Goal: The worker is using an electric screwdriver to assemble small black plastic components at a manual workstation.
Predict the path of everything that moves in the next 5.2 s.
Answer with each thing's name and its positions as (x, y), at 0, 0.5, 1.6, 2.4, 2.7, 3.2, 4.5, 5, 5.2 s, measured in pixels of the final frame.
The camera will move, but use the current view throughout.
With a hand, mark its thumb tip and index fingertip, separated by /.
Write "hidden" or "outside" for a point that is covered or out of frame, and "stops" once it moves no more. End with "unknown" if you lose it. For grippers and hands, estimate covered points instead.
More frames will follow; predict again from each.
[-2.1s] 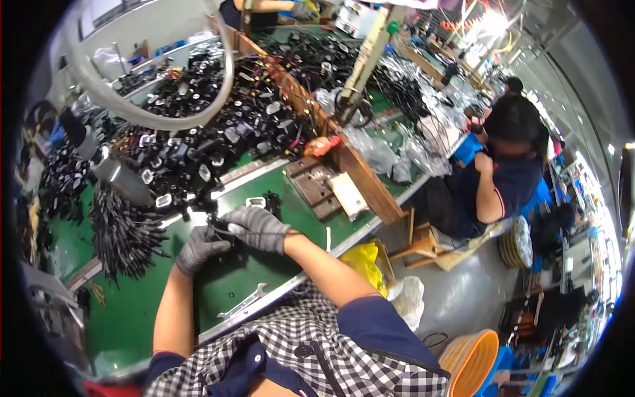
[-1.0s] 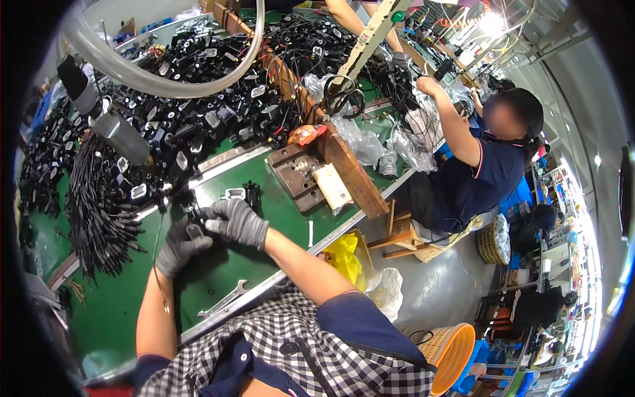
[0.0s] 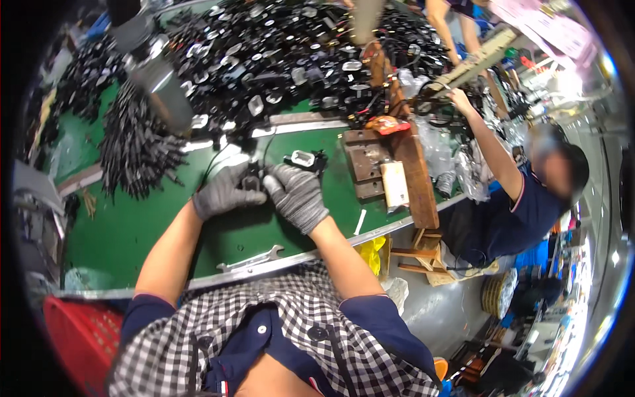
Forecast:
black plastic housing with cable: (253, 177) (260, 176) (236, 176) (244, 205) (238, 199) (238, 200) (222, 190) (219, 188) (221, 194)
left hand: (262, 202)/(266, 169) (266, 197)/(269, 160) (235, 166)/(241, 157) (238, 186)/(242, 171) (236, 181)/(238, 171) (229, 175)/(234, 170) (210, 166)/(218, 158) (205, 164)/(212, 152) (206, 166)/(213, 152)
right hand: (268, 178)/(272, 173) (270, 181)/(270, 184) (273, 234)/(276, 223) (250, 201)/(250, 218) (242, 194)/(254, 196) (241, 196)/(244, 206) (226, 188)/(236, 192) (222, 192)/(229, 185) (227, 189)/(225, 198)

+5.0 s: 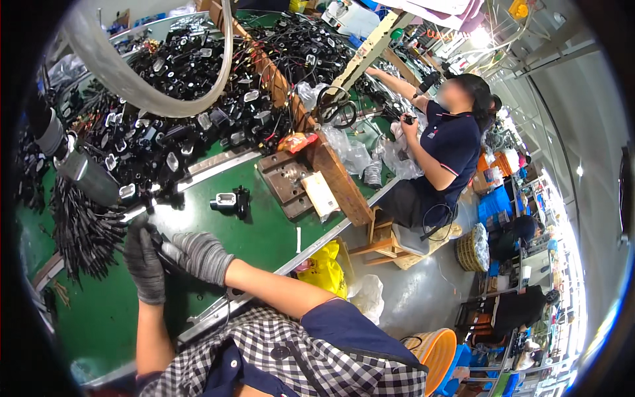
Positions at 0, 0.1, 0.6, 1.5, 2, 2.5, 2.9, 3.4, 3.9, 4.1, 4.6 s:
black plastic housing with cable: (163, 250) (166, 255) (165, 254) (174, 254) (172, 245) (160, 255) (123, 243) (137, 243) (169, 259) (161, 253) (163, 249)
left hand: (143, 232)/(146, 219) (145, 233)/(147, 219) (141, 233)/(144, 221) (146, 229)/(149, 218) (150, 228)/(152, 217) (141, 234)/(141, 222) (106, 221)/(108, 207) (114, 233)/(116, 217) (140, 236)/(144, 225) stops
right hand: (167, 253)/(172, 245) (169, 250)/(172, 258) (169, 242)/(171, 259) (175, 244)/(180, 256) (177, 254)/(189, 257) (168, 258)/(174, 263) (162, 293)/(163, 290) (148, 247)/(156, 258) (172, 239)/(173, 263) (167, 251)/(175, 254) (166, 249)/(176, 253)

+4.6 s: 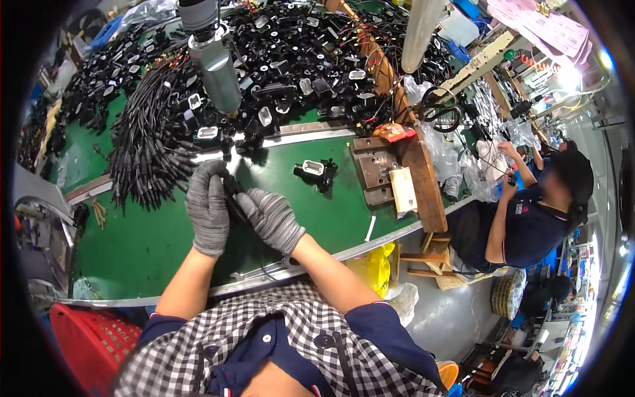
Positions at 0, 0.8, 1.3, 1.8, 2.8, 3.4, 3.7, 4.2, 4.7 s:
black plastic housing with cable: (233, 198) (242, 198) (242, 198) (244, 202) (239, 206) (397, 50) hidden hidden hidden
black plastic housing: (317, 172) (317, 172) (317, 172) (317, 172) (317, 172) (317, 172) (317, 172) (317, 172) (261, 193)
left hand: (216, 178)/(223, 168) (220, 174)/(224, 164) (219, 173)/(222, 161) (222, 173)/(225, 164) (216, 177)/(222, 169) (227, 182)/(228, 179) (226, 186)/(228, 182) (236, 180)/(236, 174) (258, 183)/(268, 171)
right hand: (237, 199)/(244, 206) (252, 193)/(253, 201) (248, 195)/(253, 204) (250, 198)/(250, 203) (240, 203)/(242, 217) (415, 42)/(407, 43) (386, 40)/(385, 40) (307, 138)/(312, 121) (256, 169)/(252, 164)

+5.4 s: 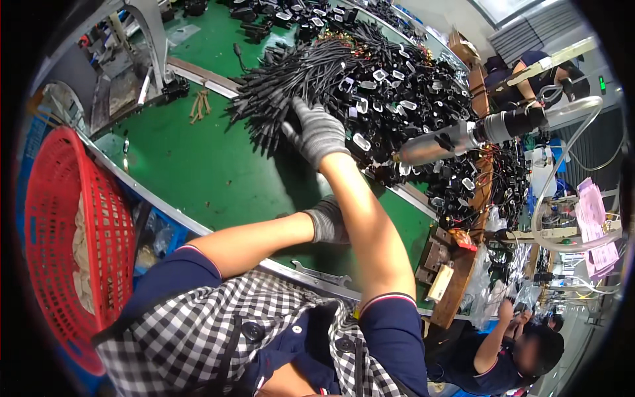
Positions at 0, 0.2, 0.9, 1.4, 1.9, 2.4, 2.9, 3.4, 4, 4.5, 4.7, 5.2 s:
black plastic housing: (359, 220) (357, 219) (365, 223) (370, 225) (362, 218) (355, 204) (367, 198) (371, 216) (351, 193) (360, 204) (357, 212) (352, 235)
black cable with plug: hidden (330, 108) (327, 113) (349, 170) (462, 251) (362, 245) (371, 231) (366, 230) (395, 266) (397, 265) (401, 265) (359, 269)
left hand: (365, 231)/(370, 217) (360, 240)/(364, 224) (358, 235)/(358, 224) (366, 237)/(363, 224) (371, 216)/(370, 209) (361, 183)/(373, 204) (367, 188)/(371, 180) (370, 211)/(368, 199) (361, 177)/(365, 184) (367, 197)/(366, 189) (368, 209)/(368, 201) (360, 203)/(358, 201)
right hand: (292, 129)/(303, 107) (333, 152)/(333, 134) (323, 136)/(334, 130) (356, 241)/(368, 209) (482, 331)/(488, 313) (397, 241)/(394, 227) (365, 217)/(380, 201) (385, 219)/(371, 219) (374, 226)/(364, 232) (369, 218)/(368, 229) (365, 221)/(366, 228) (365, 217)/(353, 234)

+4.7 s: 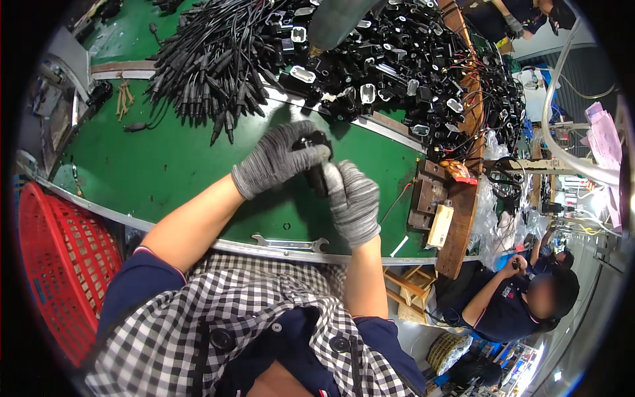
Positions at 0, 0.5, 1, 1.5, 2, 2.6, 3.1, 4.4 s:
black plastic housing: (316, 161) (316, 190) (320, 180) (321, 187) (322, 187) (322, 191) (340, 178) (322, 175)
black cable with plug: (383, 218) (331, 232) (331, 238) (308, 225) (291, 155) (273, 139) (354, 107) (383, 103)
left hand: (326, 156)/(325, 144) (317, 149)/(316, 147) (319, 151)/(324, 142) (328, 161)/(334, 166) (331, 179)/(336, 193) (330, 184)/(335, 191) (336, 153)/(341, 187) (332, 151)/(338, 161)
right hand: (325, 171)/(332, 178) (325, 167)/(316, 190) (332, 166)/(327, 170) (333, 184)/(338, 168) (334, 185)/(336, 166) (336, 186)/(330, 168) (353, 177)/(356, 165) (402, 192)/(399, 192)

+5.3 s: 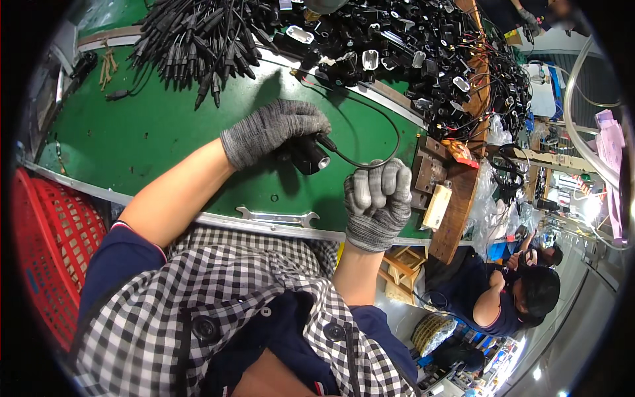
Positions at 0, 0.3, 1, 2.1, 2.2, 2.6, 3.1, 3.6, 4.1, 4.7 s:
black plastic housing: (308, 152) (307, 150) (314, 172) (315, 152) (319, 147) (321, 146) (333, 149) (329, 148) (331, 145) (325, 140)
black cable with plug: (393, 124) (397, 117) (327, 186) (308, 89) (295, 83) (295, 84) (381, 80) (375, 76) (371, 76) (382, 75)
left hand: (319, 124)/(322, 134) (316, 123)/(320, 131) (325, 126)/(325, 120) (322, 121)/(333, 148) (324, 122)/(333, 149) (324, 114)/(336, 138) (345, 172)/(350, 142) (318, 160)/(338, 166) (323, 156)/(338, 163) (315, 147)/(332, 157)
right hand: (413, 173)/(393, 194) (416, 177)/(387, 184) (321, 158)/(321, 168) (330, 155)/(338, 135) (336, 152)/(341, 135) (331, 149)/(337, 138) (342, 152)/(356, 141) (349, 157)/(351, 143) (349, 145)/(349, 142) (353, 144)/(345, 142)

